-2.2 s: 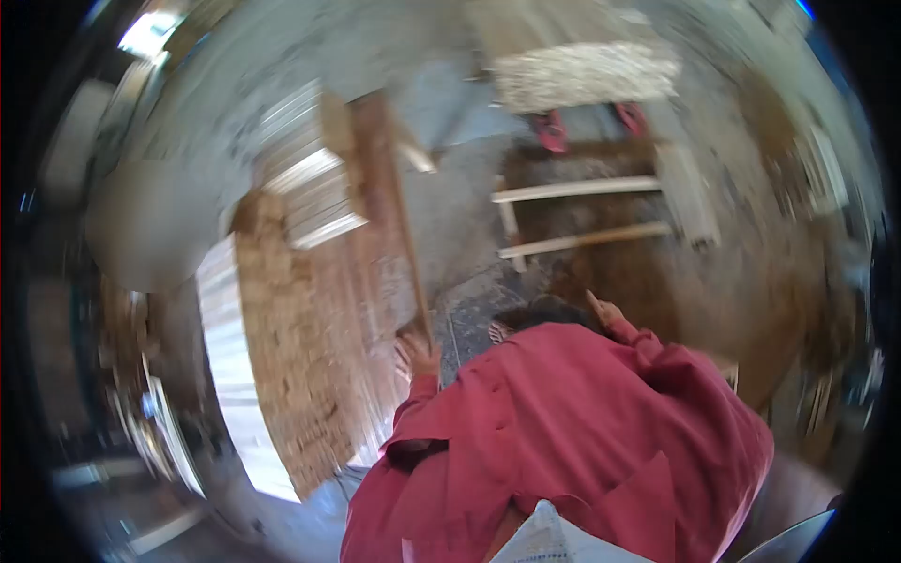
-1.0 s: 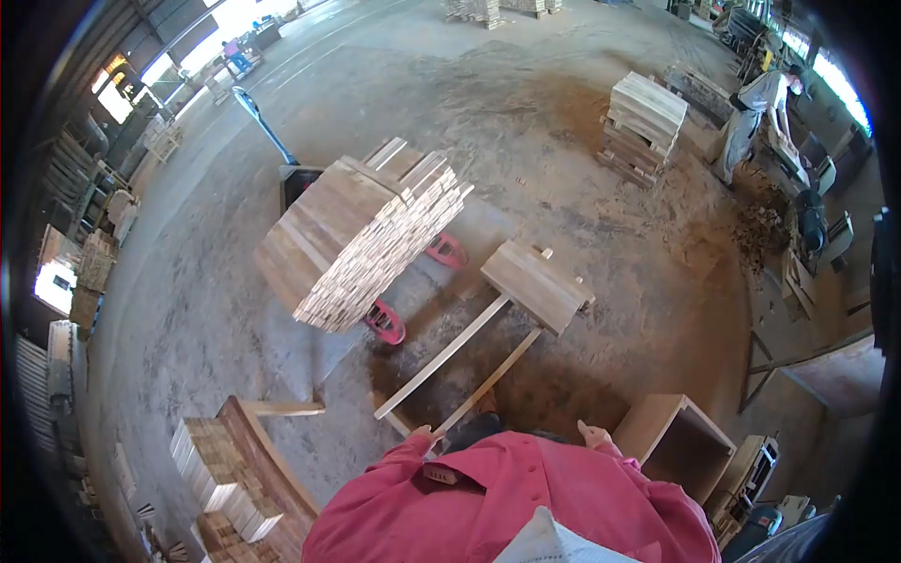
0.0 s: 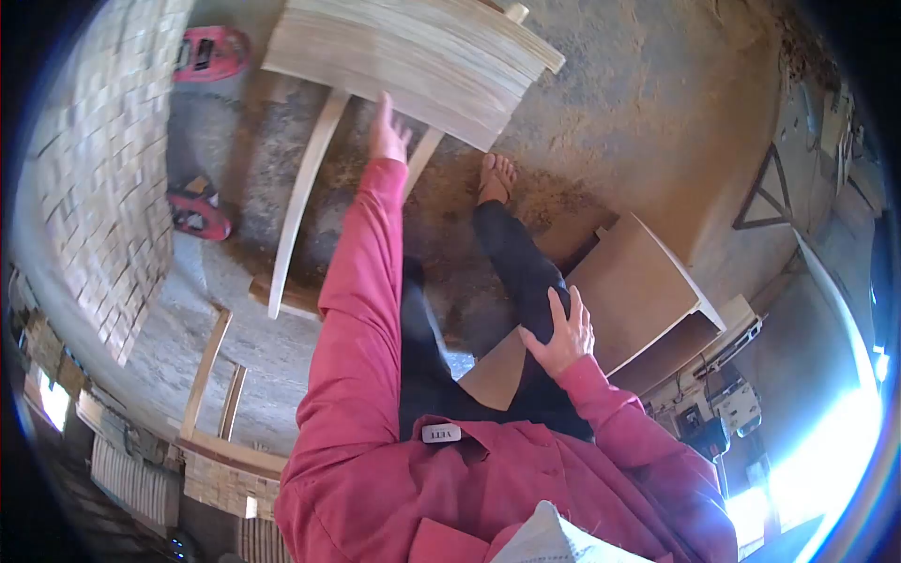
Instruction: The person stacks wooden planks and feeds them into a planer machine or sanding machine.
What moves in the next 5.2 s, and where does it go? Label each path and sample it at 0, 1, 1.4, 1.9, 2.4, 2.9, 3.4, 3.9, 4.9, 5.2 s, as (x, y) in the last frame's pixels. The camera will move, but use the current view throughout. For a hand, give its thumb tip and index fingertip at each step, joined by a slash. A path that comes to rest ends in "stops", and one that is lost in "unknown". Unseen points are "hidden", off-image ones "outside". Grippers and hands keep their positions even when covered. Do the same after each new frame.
bundle of wooden planks: (401, 59) (561, 409) (653, 518) (636, 488) (625, 470) (623, 469) (628, 457) (629, 458) (627, 468) (623, 477)
left hand: (379, 96)/(383, 97) outside/(572, 520) outside (693, 546)/(689, 519) (690, 515)/(693, 485) (689, 511)/(691, 484) (690, 490)/(691, 481) (685, 495)/(688, 483) (673, 504)/(676, 496) (671, 504)/(681, 489)
right hand: (529, 333)/(556, 290) outside/(621, 549) outside (598, 539)/(617, 542) (594, 535)/(612, 530) (596, 532)/(608, 529) (592, 535)/(602, 529) stops

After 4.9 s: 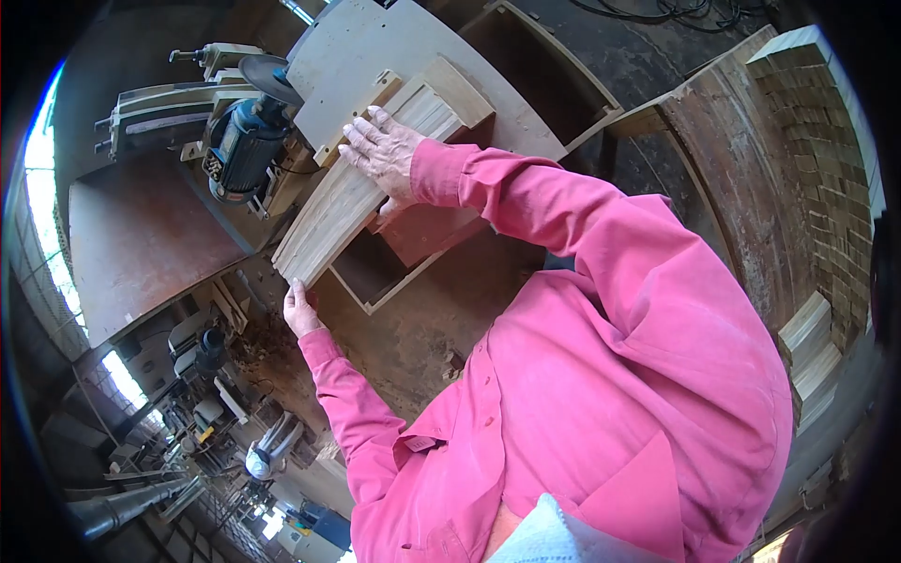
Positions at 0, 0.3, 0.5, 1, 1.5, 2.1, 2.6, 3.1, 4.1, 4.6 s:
bundle of wooden planks: (359, 183) (351, 190) (343, 207) (337, 207) (297, 134) (265, 73) (264, 99) (287, 128) (322, 206) (333, 194)
sliding saw table with wooden fence: (401, 110) (401, 110) (401, 110) (397, 114) (345, 61) (306, 24) (313, 32) (335, 53) (369, 100) (382, 106)
left hand: (293, 280)/(299, 280) (297, 282)/(296, 275) (294, 289)/(287, 282) (334, 256)/(284, 215) (293, 193)/(255, 157) (255, 137)/(226, 109) (259, 151)/(230, 122) (280, 184)/(247, 151) (321, 254)/(281, 217) (324, 250)/(285, 213)
right hand: (384, 215)/(345, 146) (391, 219)/(341, 152) (399, 213)/(338, 151) (393, 206)/(338, 148) (338, 137)/(294, 86) (290, 75)/(258, 40) (300, 87)/(264, 49) (325, 121)/(280, 79) (380, 204)/(317, 148) (363, 202)/(325, 135)

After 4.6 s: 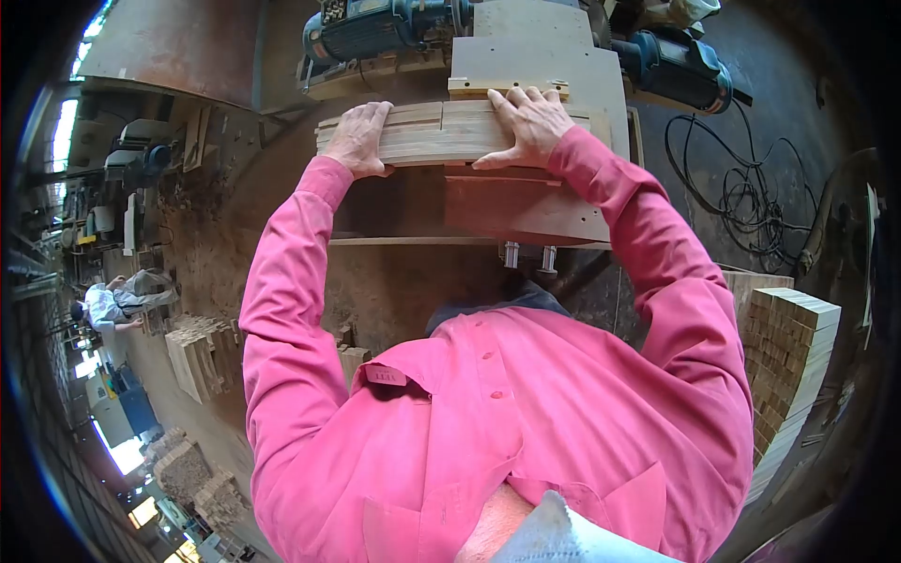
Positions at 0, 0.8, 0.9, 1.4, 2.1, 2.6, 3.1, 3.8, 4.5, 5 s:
bundle of wooden planks: (453, 134) (443, 133) (445, 133) (445, 140) (451, 143) (476, 141) (483, 147) (460, 146) (412, 148) (416, 153)
bundle of short wooden slats: hidden hidden hidden (491, 112) (501, 80) (710, 162) (731, 309) (714, 319) stops
bundle of short wooden slats: hidden hidden hidden (385, 118) (383, 118) (399, 116) (411, 112) (394, 114) (371, 125) (374, 126)
left hand: (387, 165)/(391, 106) (385, 163)/(388, 104) (385, 164)/(389, 104) (385, 166)/(390, 105) (385, 166)/(390, 105) (389, 163)/(398, 105) (396, 162)/(407, 104) (393, 163)/(399, 104) (388, 166)/(387, 100) (331, 149)/(317, 144)
right hand: (482, 164)/(498, 91) (484, 155)/(498, 92) (483, 137)/(504, 95) (476, 128)/(492, 99) (510, 96)/(505, 57) (702, 153)/(734, 151) (714, 312)/(725, 323) (605, 131)/(619, 100) (409, 139)/(410, 128) (408, 140)/(409, 135)

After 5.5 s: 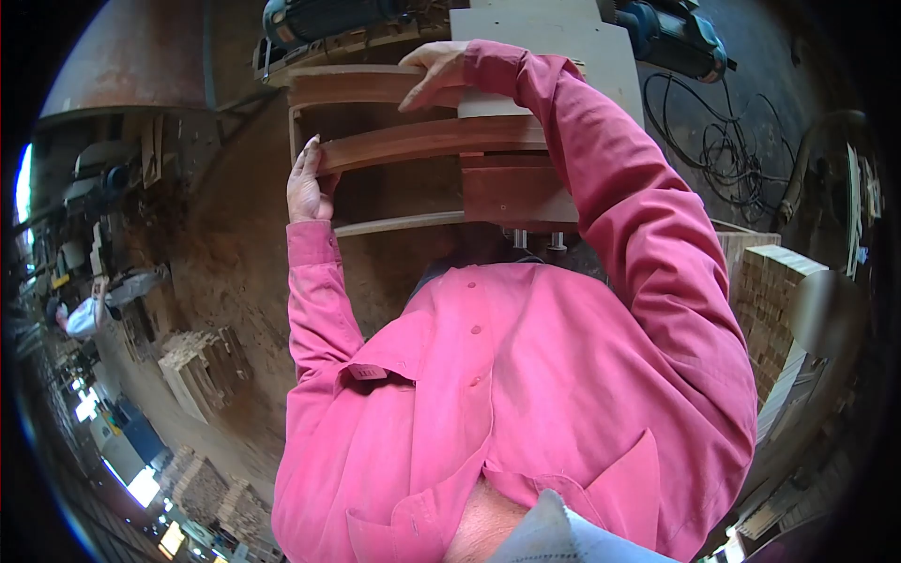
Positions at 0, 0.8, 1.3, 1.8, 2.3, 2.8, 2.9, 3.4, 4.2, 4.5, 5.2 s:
bundle of wooden planks: (443, 138) (422, 118) (429, 121) (471, 130) (455, 141) (451, 131) (455, 121) (452, 14) outside outside (524, 47)
bundle of short wooden slats: (369, 86) (716, 255) (711, 261) stops
bundle of short wooden slats: hidden hidden hidden hidden hidden hidden hidden hidden outside (347, 99) (418, 40)
sliding saw table with wooden fence: (542, 87) (542, 87) (542, 87) (542, 87) (542, 87) (539, 86) (538, 74) outside outside outside (534, 19)
left hand: (313, 147)/(314, 139) (290, 143)/(295, 139) (306, 148)/(303, 137) (304, 141)/(306, 136) (325, 146)/(294, 127) (394, 153)/(392, 119) (396, 143)/(393, 108) (392, 39)/(391, 10) outside (353, 111)/(333, 87) (402, 69)/(394, 29)
right hand: (407, 114)/(411, 97) (693, 264)/(712, 277) (695, 265)/(718, 275) (508, 169)/(530, 102) (502, 169)/(527, 107) (508, 163)/(529, 102) (508, 152)/(529, 91) (495, 37)/outside outside outside (500, 73)/(521, 18)

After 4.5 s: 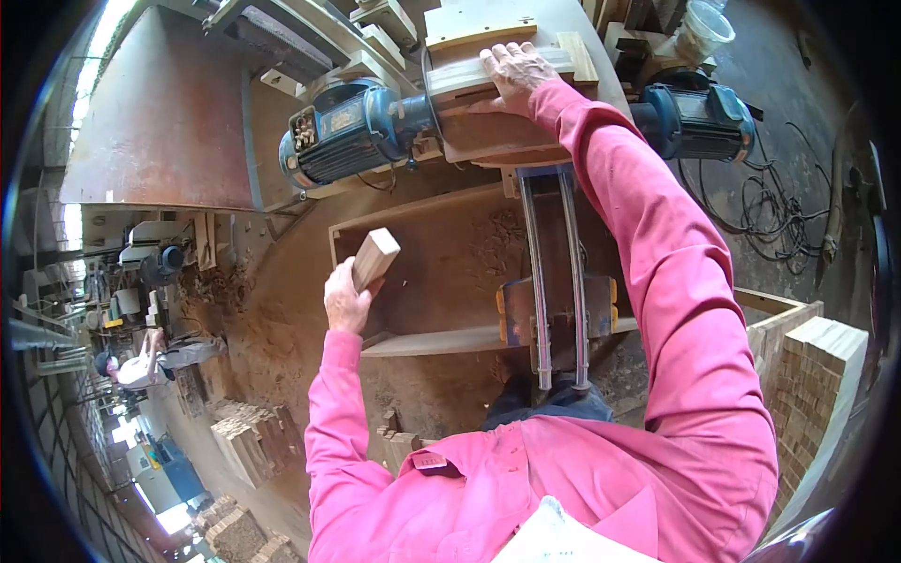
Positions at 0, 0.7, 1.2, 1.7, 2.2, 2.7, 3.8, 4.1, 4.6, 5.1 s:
bundle of wooden planks: (493, 73) (524, 225) (561, 317) (534, 326) (542, 295) (538, 289) (533, 298) (529, 301) (518, 304) (528, 303)
bundle of short wooden slats: (367, 267) (409, 247) (519, 223) (524, 279) (539, 276) (535, 269) (530, 277) (528, 280) (517, 283) (528, 281)
sliding saw table with wooden fence: (510, 51) (539, 166) (552, 236) stops
left hand: (375, 279)/(352, 256) (400, 277)/(383, 239) (512, 238)/(514, 202) (475, 245)/(473, 219) (457, 275)/(468, 254) (433, 273)/(455, 255) (464, 315)/(465, 288) (468, 324)/(469, 294) (506, 381)/(465, 344) (487, 339)/(460, 306)
right hand: (482, 103)/(488, 58) (505, 250)/(520, 184) (597, 316)/(651, 264) (512, 337)/(543, 257) (507, 335)/(536, 253) (514, 339)/(527, 247) (516, 325)/(523, 246) (514, 320)/(527, 255) (509, 344)/(521, 257) (516, 340)/(525, 259)

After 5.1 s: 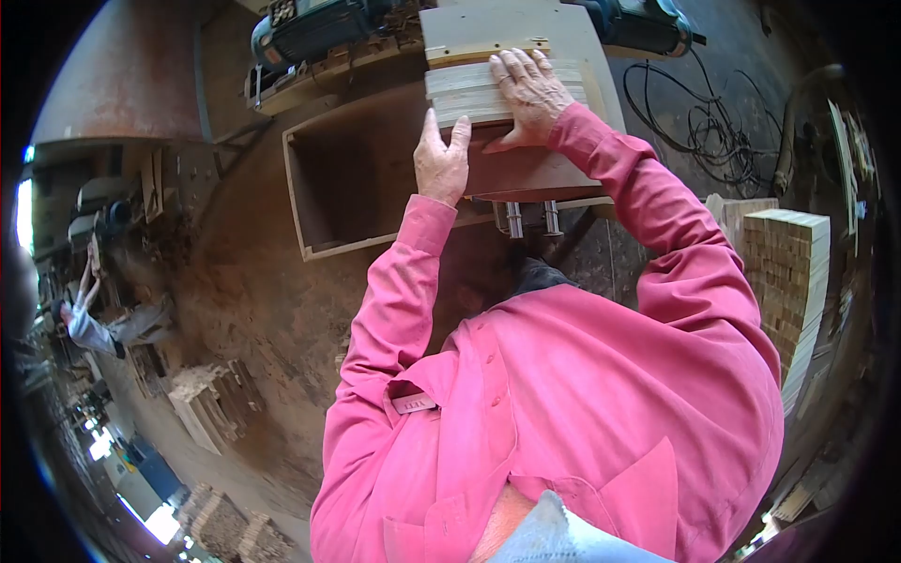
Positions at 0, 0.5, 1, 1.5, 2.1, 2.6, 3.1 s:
bundle of wooden planks: (503, 91) (519, 92) (508, 69) outside outside outside (500, 50)
bundle of short wooden slats: (500, 76) (511, 76) (504, 54) outside outside outside (495, 38)
sliding saw table with wooden fence: (511, 73) (511, 73) (507, 51) outside outside (496, 0) (507, 38)
left hand: (467, 120)/(435, 109) (510, 172)/(476, 134) (527, 176)/(521, 140) (492, 52)/(489, 27) (490, 43)/(483, 13) (499, 103)/(500, 57) (518, 160)/(514, 124)
right hand: (491, 142)/(497, 55) (497, 140)/(507, 65) (489, 113)/(501, 40) (459, 9)/outside outside (472, 33)/outside (509, 84)/(497, 18)

